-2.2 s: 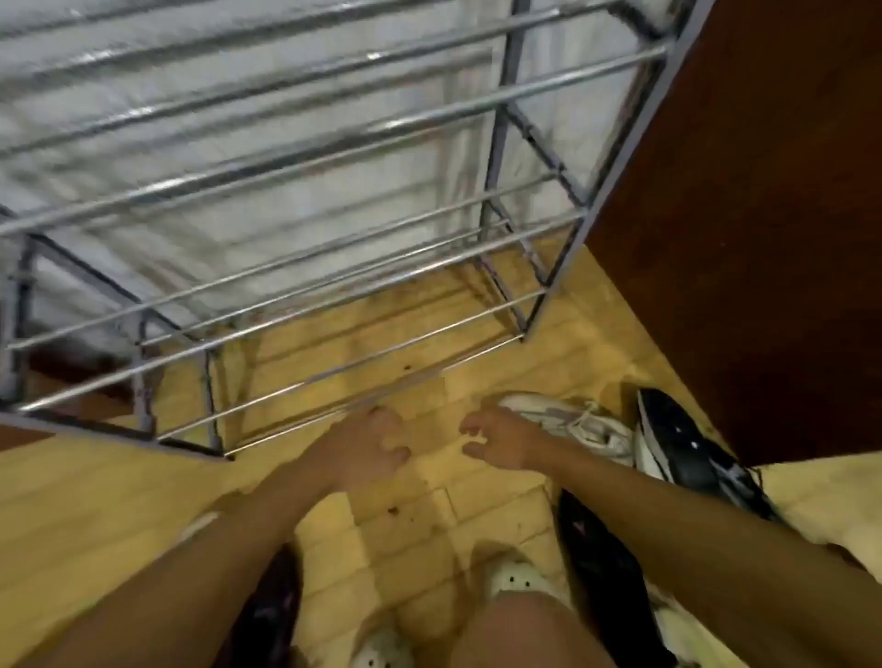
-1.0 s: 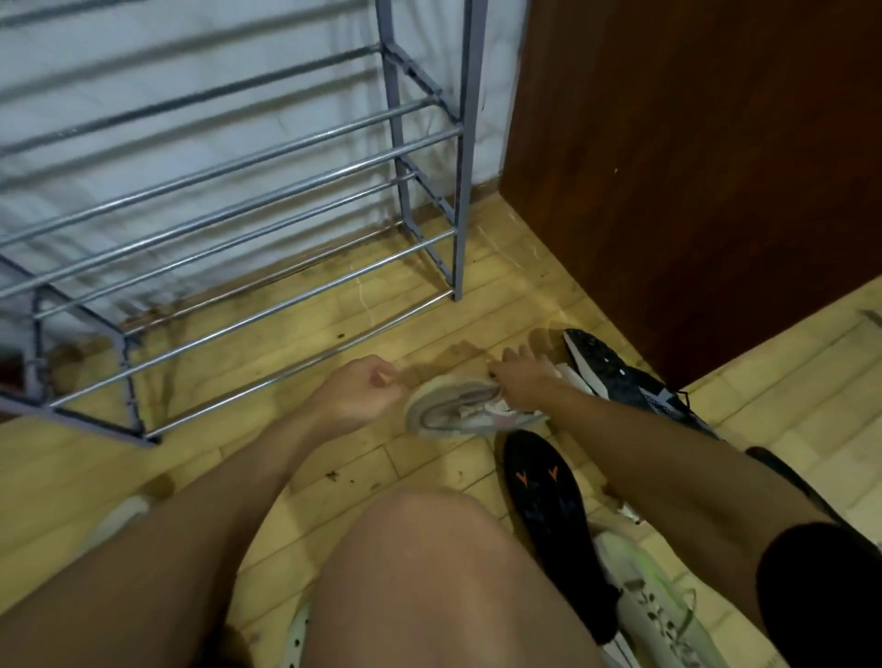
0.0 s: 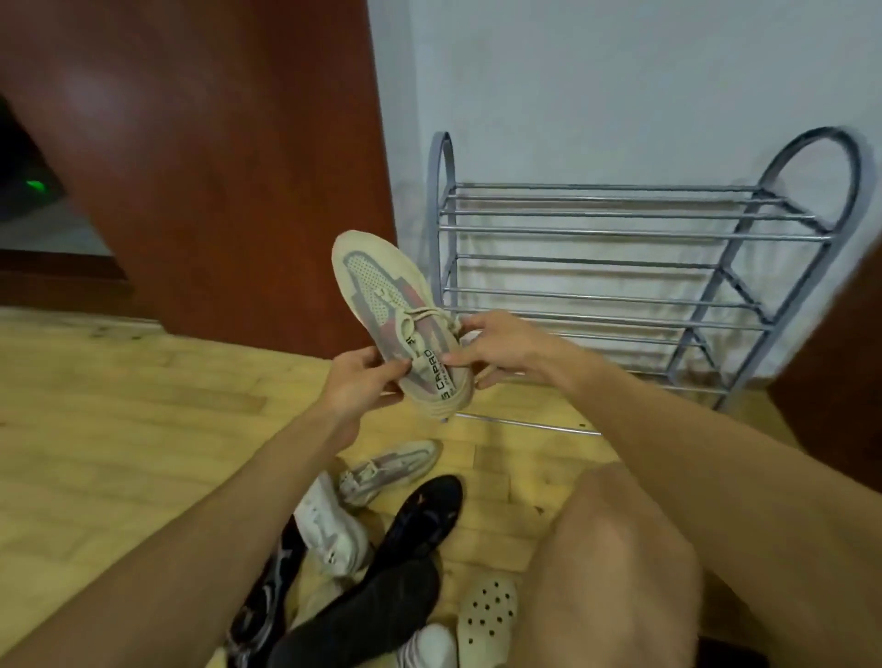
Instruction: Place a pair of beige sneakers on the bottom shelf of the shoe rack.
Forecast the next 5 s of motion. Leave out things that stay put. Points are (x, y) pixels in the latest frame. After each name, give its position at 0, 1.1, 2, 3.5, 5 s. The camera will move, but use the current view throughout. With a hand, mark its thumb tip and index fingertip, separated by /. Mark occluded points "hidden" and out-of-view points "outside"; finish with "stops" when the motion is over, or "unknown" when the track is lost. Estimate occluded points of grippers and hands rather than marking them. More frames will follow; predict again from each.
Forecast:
beige sneaker: (402, 324) (429, 432) (464, 466) (538, 396) (523, 383)
beige sneaker: (389, 471) (386, 451) (417, 463) (500, 383) (490, 375)
left hand: (408, 360)/(411, 357) (382, 454)/(372, 454) (416, 477)/(393, 467) (486, 405)/(479, 401) (469, 415)/(467, 410)
right hand: (438, 363)/(443, 345) (435, 464)/(438, 459) (467, 495)/(472, 494) (550, 420)/(550, 419) (514, 423)/(508, 416)

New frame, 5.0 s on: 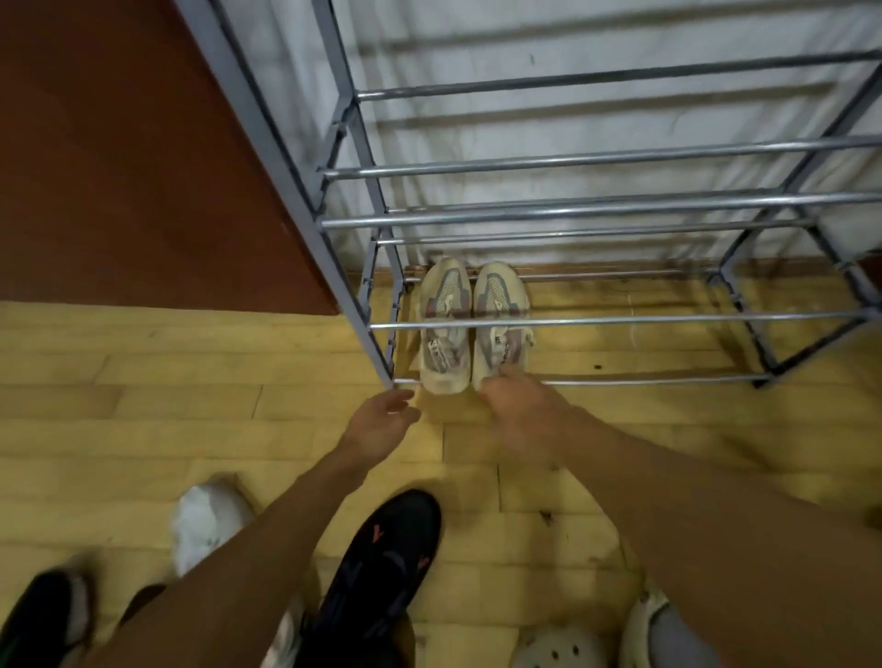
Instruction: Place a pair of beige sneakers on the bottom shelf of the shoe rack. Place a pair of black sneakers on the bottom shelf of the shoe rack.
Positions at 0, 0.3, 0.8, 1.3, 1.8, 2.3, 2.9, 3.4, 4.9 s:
black sneaker with orange marks: (382, 576) (382, 576) (382, 543) (388, 546) (362, 572) (305, 359) hidden outside outside
left hand: (418, 408)/(415, 392) (366, 515)/(380, 484) (317, 658)/(315, 643) (346, 650)/(325, 623) (309, 651)/(308, 634) (136, 592)/(180, 522) unknown
right hand: (495, 415)/(485, 397) (439, 508)/(429, 490) (432, 571)/(430, 573) (457, 578)/(457, 575) (453, 589)/(461, 616) (230, 632)/(235, 515) unknown

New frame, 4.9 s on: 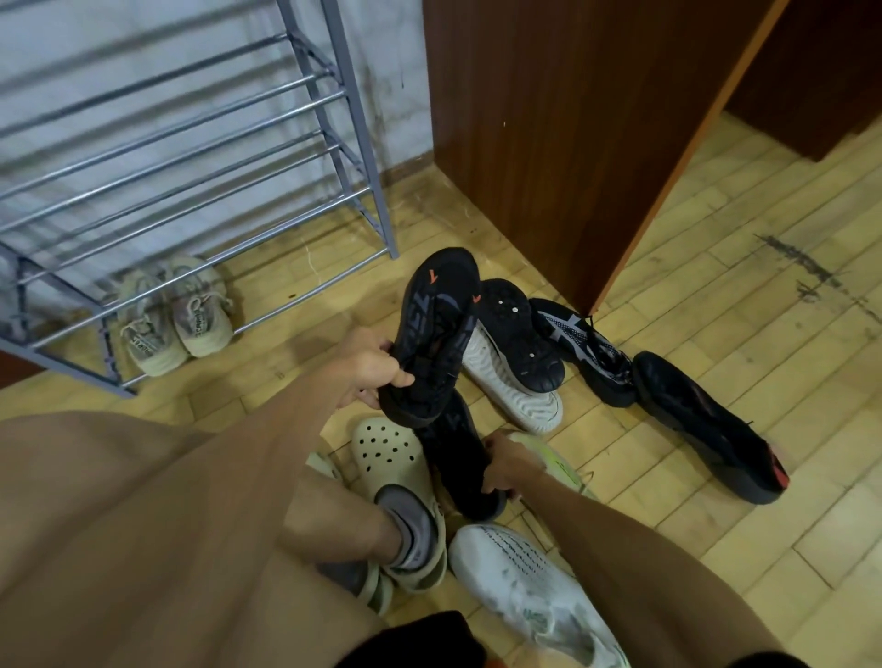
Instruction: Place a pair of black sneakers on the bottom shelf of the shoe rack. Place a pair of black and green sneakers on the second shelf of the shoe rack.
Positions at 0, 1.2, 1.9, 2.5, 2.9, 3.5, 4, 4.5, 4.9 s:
black sneaker with orange marks: (430, 335) (326, 290) (312, 274) (298, 252) stops
black sneaker with orange marks: (462, 455) (366, 257) (338, 233) stops
black and green sneaker: (521, 335) (521, 335) (521, 335) (521, 335) (521, 335) (515, 332) (507, 322) (468, 363) (464, 366)
left hand: (413, 381)/(407, 358) (323, 291)/(312, 291) (299, 269)/(290, 272) (310, 259)/(311, 257) (417, 276)/(424, 275) (465, 329)/(468, 327) (491, 335)/(493, 333) (426, 382)/(427, 368) (415, 353)/(419, 351)
right hand: (486, 492)/(491, 452) (398, 281)/(400, 281) (359, 253)/(362, 246) (397, 273)/(400, 262) (500, 305)/(497, 303) (534, 372)/(558, 364) (521, 371)/(547, 344) (524, 379)/(518, 368) (501, 391)/(519, 352)

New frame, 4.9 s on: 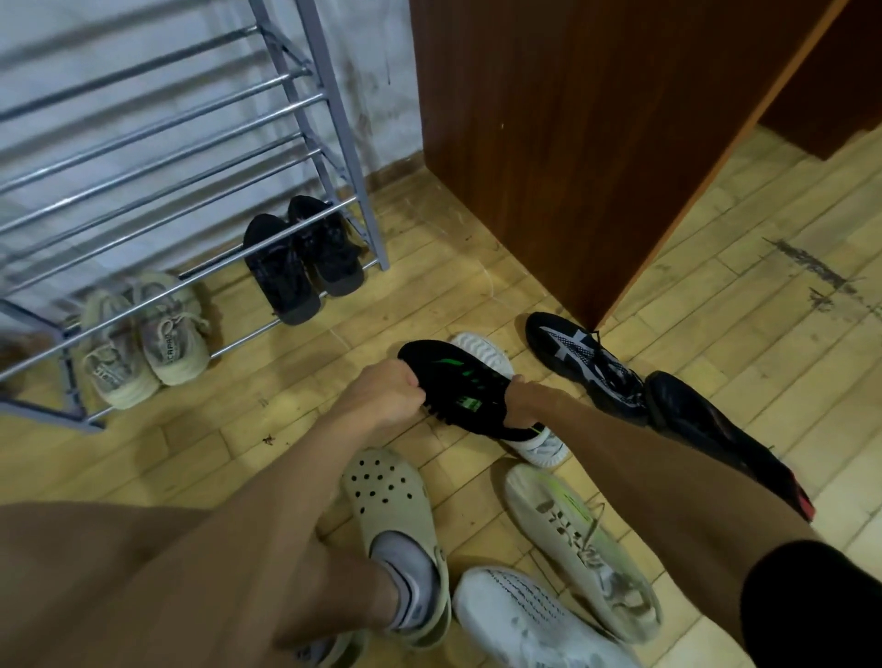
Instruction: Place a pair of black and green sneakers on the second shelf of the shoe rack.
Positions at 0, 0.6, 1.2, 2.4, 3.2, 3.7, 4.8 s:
black and green sneaker: (466, 390) (447, 355) outside outside outside outside (69, 664)
left hand: (413, 392)/(418, 390) (421, 378)/(416, 392) outside outside outside outside outside
right hand: (507, 418)/(525, 372) (510, 375)/(509, 360) (9, 168)/outside outside outside outside outside/(158, 632)

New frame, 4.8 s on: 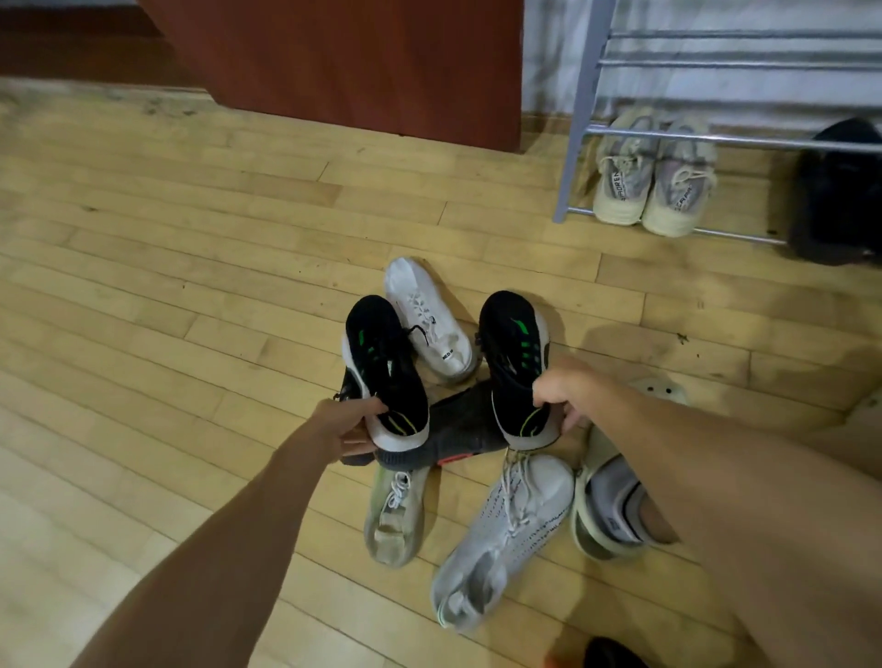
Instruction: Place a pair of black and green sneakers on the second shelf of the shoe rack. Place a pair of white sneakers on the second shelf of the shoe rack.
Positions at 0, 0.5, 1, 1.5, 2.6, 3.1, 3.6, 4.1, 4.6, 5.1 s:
black and green sneaker: (518, 368) (545, 283) (744, 215) (788, 140) (750, 80) (758, 79) stops
black and green sneaker: (384, 372) (429, 289) (631, 219) (704, 94) (674, 69) stops
white sneaker: (429, 318) (429, 318) (429, 318) (429, 318) (429, 318) (429, 318) (429, 318) (441, 310) (485, 198) hidden
left hand: (388, 415)/(378, 422) (441, 345)/(436, 335) (611, 269)/(597, 269) (672, 140)/(675, 133) (640, 117)/(619, 115) (486, 289)/(486, 286) (450, 348)/(422, 346) (473, 334)/(454, 355) (491, 283)/(486, 270) outside
right hand: (536, 404)/(550, 400) (575, 313)/(590, 292) (845, 252)/(841, 243) (847, 161)/(873, 156) (773, 133)/(773, 135) (538, 302)/(543, 297) (531, 341)/(528, 323) (560, 342)/(555, 333) (523, 256)/(549, 247) outside

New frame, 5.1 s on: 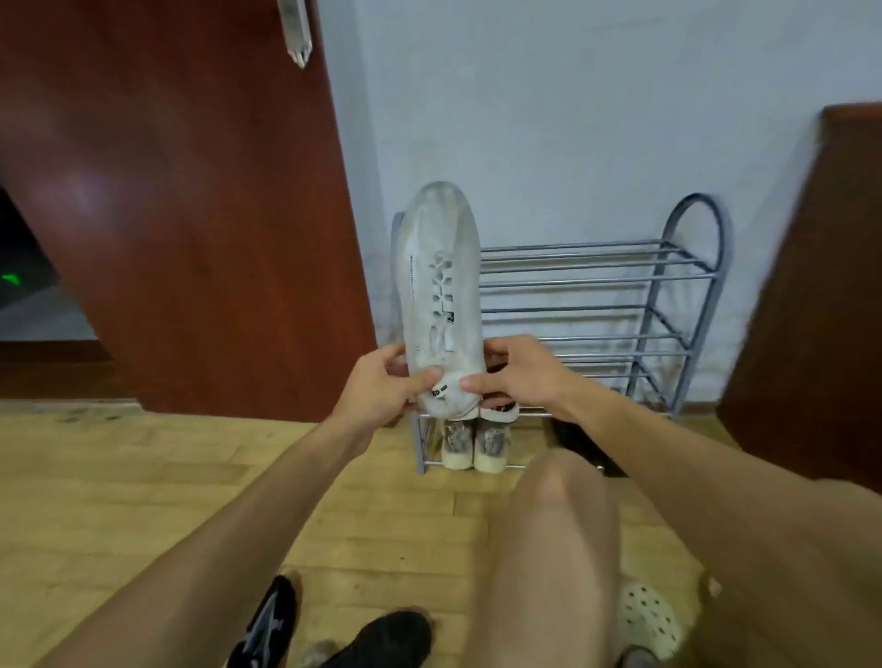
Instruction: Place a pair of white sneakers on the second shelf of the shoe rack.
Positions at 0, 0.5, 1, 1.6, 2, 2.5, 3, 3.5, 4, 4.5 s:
white sneaker: (441, 299) (734, 340) (857, 578) (757, 608) (731, 606) (711, 615) (724, 607) (655, 479) (594, 398) (594, 382)
white sneaker: hidden outside outside outside (856, 650) (792, 657) (797, 652) (733, 488) (646, 397) (633, 377)
left hand: (443, 375)/(435, 352) (731, 410)/(696, 382) (849, 635)/(821, 609) (760, 662)/(728, 647) (738, 659)/(716, 648) (727, 666)/(697, 656) (737, 657)/(716, 653) (653, 519)/(638, 510) (595, 418)/(584, 414) (592, 396)/(587, 392)
right hand: (461, 389)/(460, 363) (803, 437)/(791, 424) outside outside outside outside outside (750, 534)/(755, 524) (653, 417)/(655, 414) (642, 388)/(644, 391)

